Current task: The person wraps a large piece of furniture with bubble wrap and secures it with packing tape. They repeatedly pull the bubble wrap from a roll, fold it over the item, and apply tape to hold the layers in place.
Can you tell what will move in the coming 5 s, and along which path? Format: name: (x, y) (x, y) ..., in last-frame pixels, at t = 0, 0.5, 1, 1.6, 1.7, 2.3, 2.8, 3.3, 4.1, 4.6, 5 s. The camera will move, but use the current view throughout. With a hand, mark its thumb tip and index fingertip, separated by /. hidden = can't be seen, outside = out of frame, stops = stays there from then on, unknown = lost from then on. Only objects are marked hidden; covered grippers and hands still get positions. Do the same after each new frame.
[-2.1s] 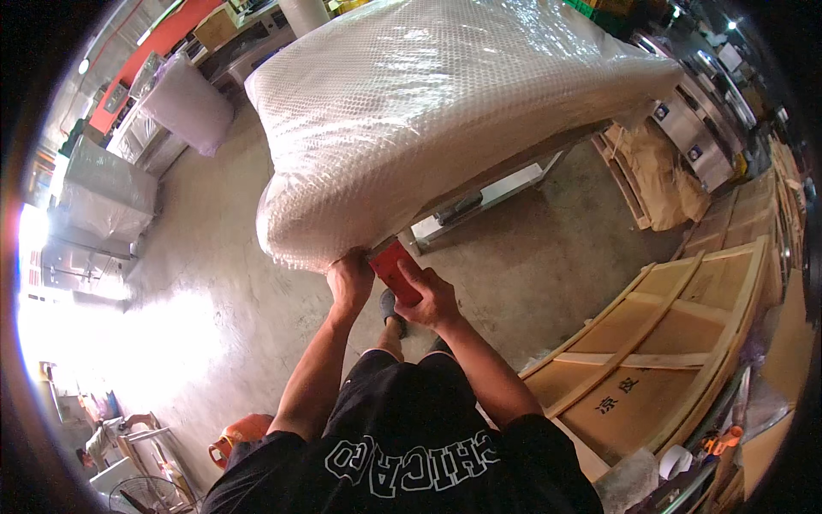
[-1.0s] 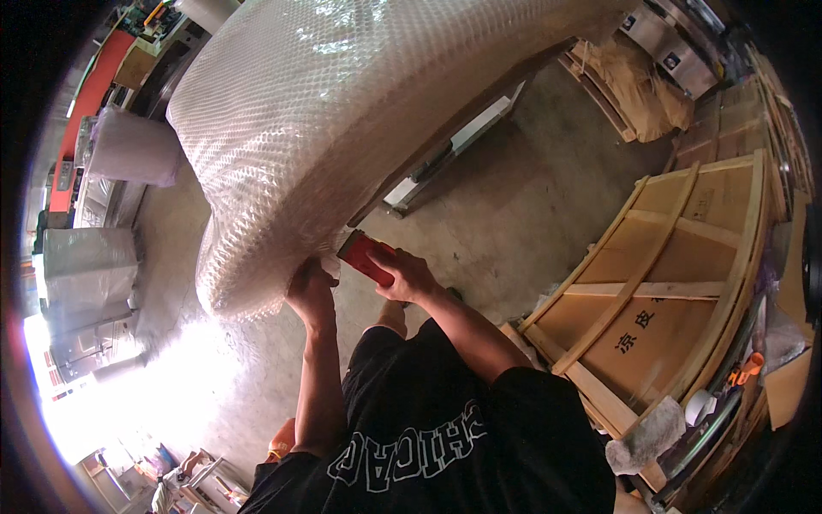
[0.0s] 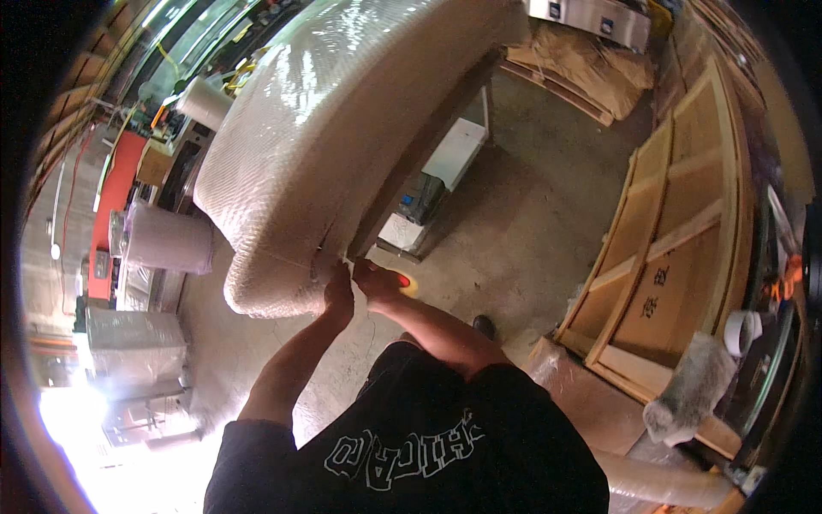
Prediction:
red tape dispenser with tape roll: (396, 279) (400, 342) (277, 321) (181, 196) (178, 180) (222, 107) (280, 55) (304, 45) (311, 47) (311, 42) (296, 9)
large bubble wrap sheet: (327, 148) (348, 125) (348, 125) (348, 125) (348, 125) (348, 125) (348, 125) (400, 80) (425, 88) (406, 79) (351, 1)
left hand: (349, 280)/(343, 261) (386, 341)/(384, 332) (284, 366)/(291, 366) (236, 259)/(244, 262) (232, 252)/(239, 255) (237, 136)/(244, 140) (339, 35)/(350, 49) (343, 61)/(348, 67) (351, 77)/(352, 84) (344, 82)/(350, 83) (376, 13)/outside
right hand: (376, 299)/(358, 272) (402, 358)/(405, 337) (282, 332)/(278, 307) (178, 209)/(191, 180) (175, 192)/(190, 162) (215, 113)/(235, 94) (263, 62)/(285, 55) (286, 44)/(317, 47) (300, 43)/(317, 48) (300, 38)/(319, 45) (300, 21)/(284, 8)

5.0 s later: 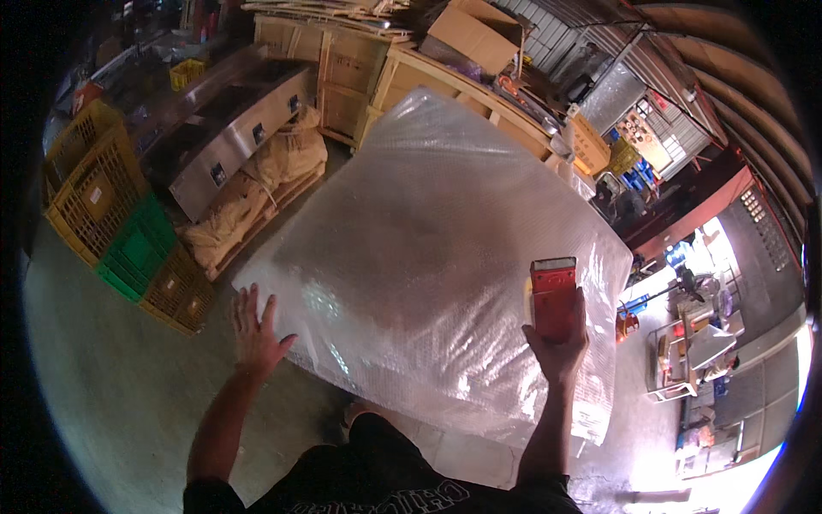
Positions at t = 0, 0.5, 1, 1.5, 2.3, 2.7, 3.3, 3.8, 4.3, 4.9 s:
red tape dispenser with tape roll: (554, 299) (535, 261) (422, 236) (424, 245) stops
utility knife with green handle: hidden hidden hidden hidden hidden hidden hidden hidden (548, 133) (408, 84)
large bubble wrap sheet: (443, 276) (429, 246) (429, 264) (438, 275) (468, 277) stops
left hand: (290, 338)/(270, 292) (267, 327)/(273, 311) (254, 312)/(263, 290) (260, 271)/(276, 293) (247, 298)/(254, 301) (309, 142)/(310, 146) (412, 116)/(413, 121) (535, 118)/(535, 120) (545, 130)/(552, 131) (407, 79)/(419, 77)
right hand: (528, 329)/(580, 290) (515, 276)/(549, 248) (422, 263)/(423, 225) (273, 328)/(280, 294) (266, 239)/(276, 224) (356, 50)/(365, 22) (451, 22)/(460, 1) (491, 83)/(498, 87) (471, 108)/(482, 110) (404, 79)/(411, 91)

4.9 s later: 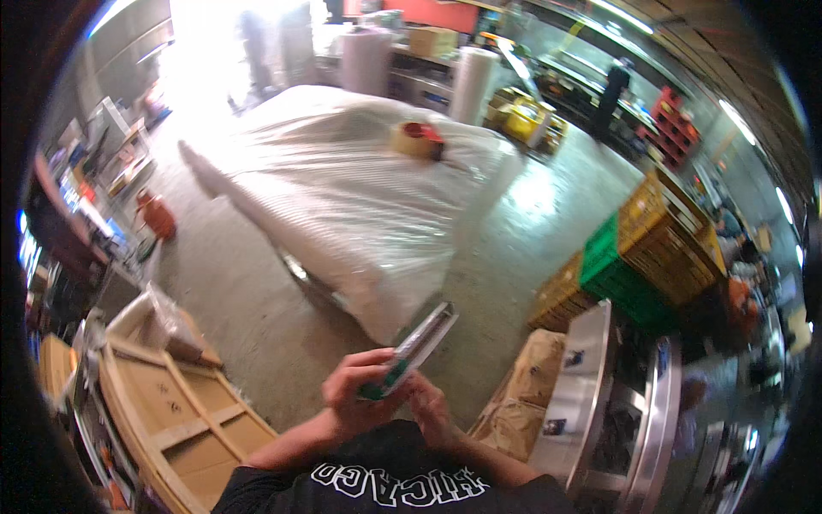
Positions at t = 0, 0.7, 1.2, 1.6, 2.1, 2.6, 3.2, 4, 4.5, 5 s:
utility knife with green handle: (408, 351) (572, 225) (555, 140) (501, 117) (430, 118) (419, 122) (433, 110) (500, 146) (501, 154) (501, 157)
large bubble wrap sheet: (360, 186) (360, 186) (360, 186) (360, 186) (342, 215) (345, 212) (349, 211) (352, 206) (362, 195) (375, 188)
left hand: (407, 384)/(384, 369) (545, 237)/(543, 239) (545, 173)/(541, 176) (509, 199)/(506, 213) (502, 204)/(493, 202) (519, 202)/(503, 198) (495, 174)/(490, 183) (497, 175)/(493, 181) (500, 170)/(498, 175) (502, 170)/(502, 174)
right hand: (410, 396)/(389, 370) (571, 228)/(565, 223) (559, 145)/(550, 150) (506, 124)/(502, 125) (435, 131)/(436, 126) (432, 135)/(431, 134) (439, 120)/(438, 119) (501, 139)/(496, 141) (504, 146)/(498, 150) (504, 150)/(498, 156)

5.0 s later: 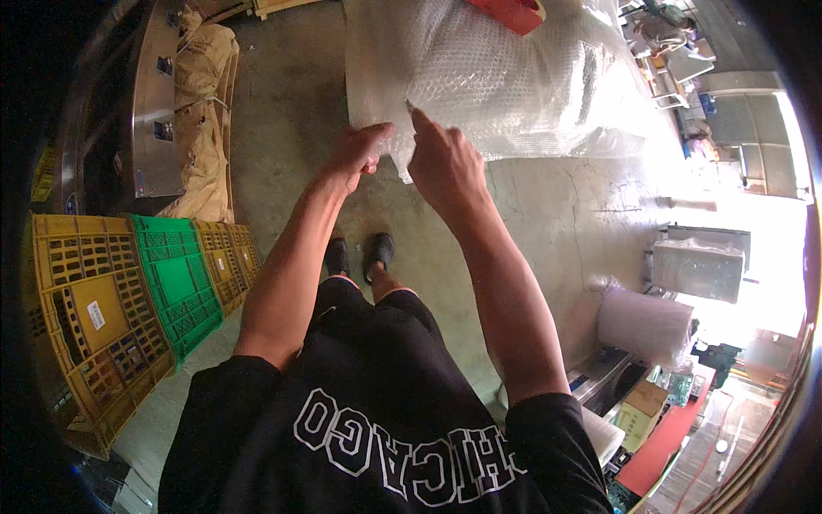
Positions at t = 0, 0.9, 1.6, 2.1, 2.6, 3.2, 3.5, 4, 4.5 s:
utility knife with green handle: (412, 112) (448, 228) (410, 191) (396, 183) (383, 175) (494, 356) (517, 331) (596, 294) (632, 223)
large bubble wrap sheet: (495, 77) (471, 124) (471, 128) (466, 121) (457, 135) (466, 45) (466, 45) (466, 45) (580, 64)
left hand: (391, 126)/(387, 136) (379, 143)/(343, 148) (360, 166)/(347, 163) (368, 183)/(357, 185) (362, 187)/(351, 184) (356, 264)/(345, 267) (405, 285)/(395, 287) (637, 193)/(623, 185) (631, 135)/(624, 137)
right hand: (426, 148)/(421, 122) (448, 243)/(456, 224) (416, 206)/(416, 187) (392, 163)/(386, 160) (391, 197)/(390, 192) (488, 368)/(494, 363) (514, 339)/(516, 335) (594, 300)/(593, 301) (631, 229)/(630, 233)

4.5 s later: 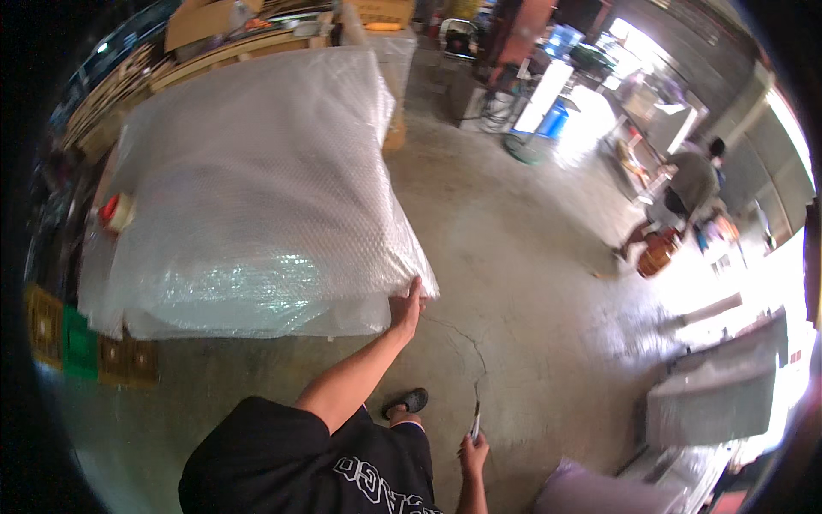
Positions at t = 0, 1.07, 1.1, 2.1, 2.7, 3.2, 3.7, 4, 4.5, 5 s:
utility knife with green handle: (475, 424) (399, 262) (396, 262) (405, 312) (451, 373) (359, 292) (391, 286) (410, 288) (397, 313) (415, 404)
large bubble wrap sheet: (250, 206) (285, 226) (285, 228) (281, 251) (280, 269) (367, 273) (328, 273) (315, 279) (325, 287) (307, 171)
left hand: (419, 278)/(419, 284) (467, 322)/(473, 327) (468, 323)/(475, 328) (459, 288)/(456, 290) (432, 328)/(419, 301) (368, 321)/(378, 326) (399, 322)/(403, 338) (403, 322)/(411, 339) (407, 331)/(409, 353) (339, 397)/(341, 404)
right hand: (467, 434)/(467, 440) (415, 302)/(415, 271) (413, 300)/(414, 270) (415, 327)/(416, 312) (463, 394)/(462, 368) (374, 301)/(364, 287) (395, 295)/(396, 280) (409, 303)/(410, 294) (403, 333)/(403, 315) (418, 418)/(426, 403)

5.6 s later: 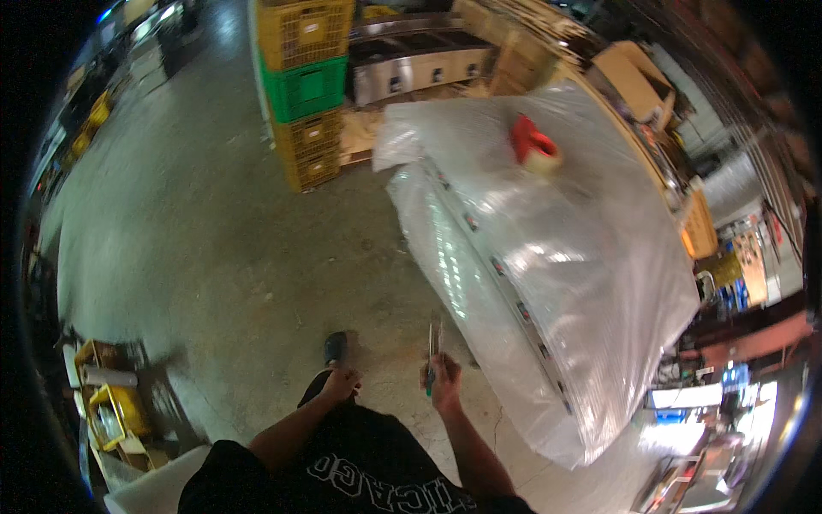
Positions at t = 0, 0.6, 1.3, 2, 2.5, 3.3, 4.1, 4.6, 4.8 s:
utility knife with green handle: (430, 360) (353, 140) hidden hidden hidden hidden hidden hidden hidden
large bubble wrap sheet: (546, 257) (546, 257) (546, 257) (546, 257) (523, 138) (526, 159) (510, 142) (508, 168) (514, 185)
left hand: (356, 375)/(355, 380) (359, 146)/(362, 153) (380, 97)/(375, 95) (388, 69)/(386, 62) (395, 139)/(419, 121) (423, 200)/(429, 196) (416, 169)/(416, 165) (409, 175)/(411, 174) (414, 195)/(416, 190)
right hand: (435, 359)/(425, 362) (346, 162)/(357, 139) (381, 90)/(382, 92) (362, 106)/(367, 111) (434, 162)/(435, 168) (415, 146)/(408, 155) (415, 147)/(403, 155) (429, 189)/(429, 195) (423, 202)/(428, 204)

